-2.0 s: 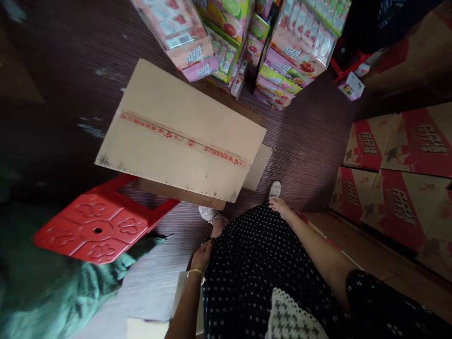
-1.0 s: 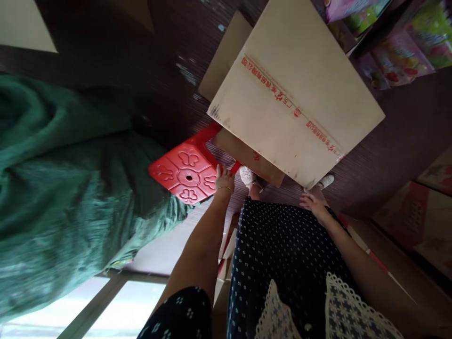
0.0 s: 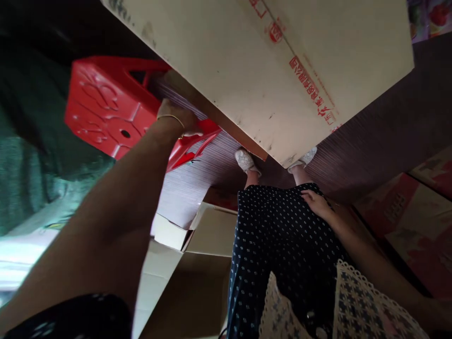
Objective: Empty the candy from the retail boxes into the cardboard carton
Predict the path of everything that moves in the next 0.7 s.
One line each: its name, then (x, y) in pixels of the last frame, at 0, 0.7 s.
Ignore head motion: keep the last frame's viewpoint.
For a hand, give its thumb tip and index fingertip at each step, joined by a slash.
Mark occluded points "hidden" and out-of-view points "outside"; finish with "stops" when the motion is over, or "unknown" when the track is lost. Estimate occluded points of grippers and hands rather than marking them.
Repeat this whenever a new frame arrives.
red plastic stool: (134, 115) (169, 178)
left hand: (206, 126)/(190, 123) (221, 179)/(216, 174)

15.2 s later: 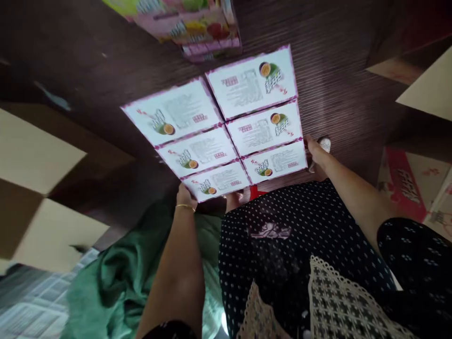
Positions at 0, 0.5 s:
purple and white passion fruit candy box: (231, 190) (221, 187)
purple and white passion fruit candy box: (289, 168) (278, 166)

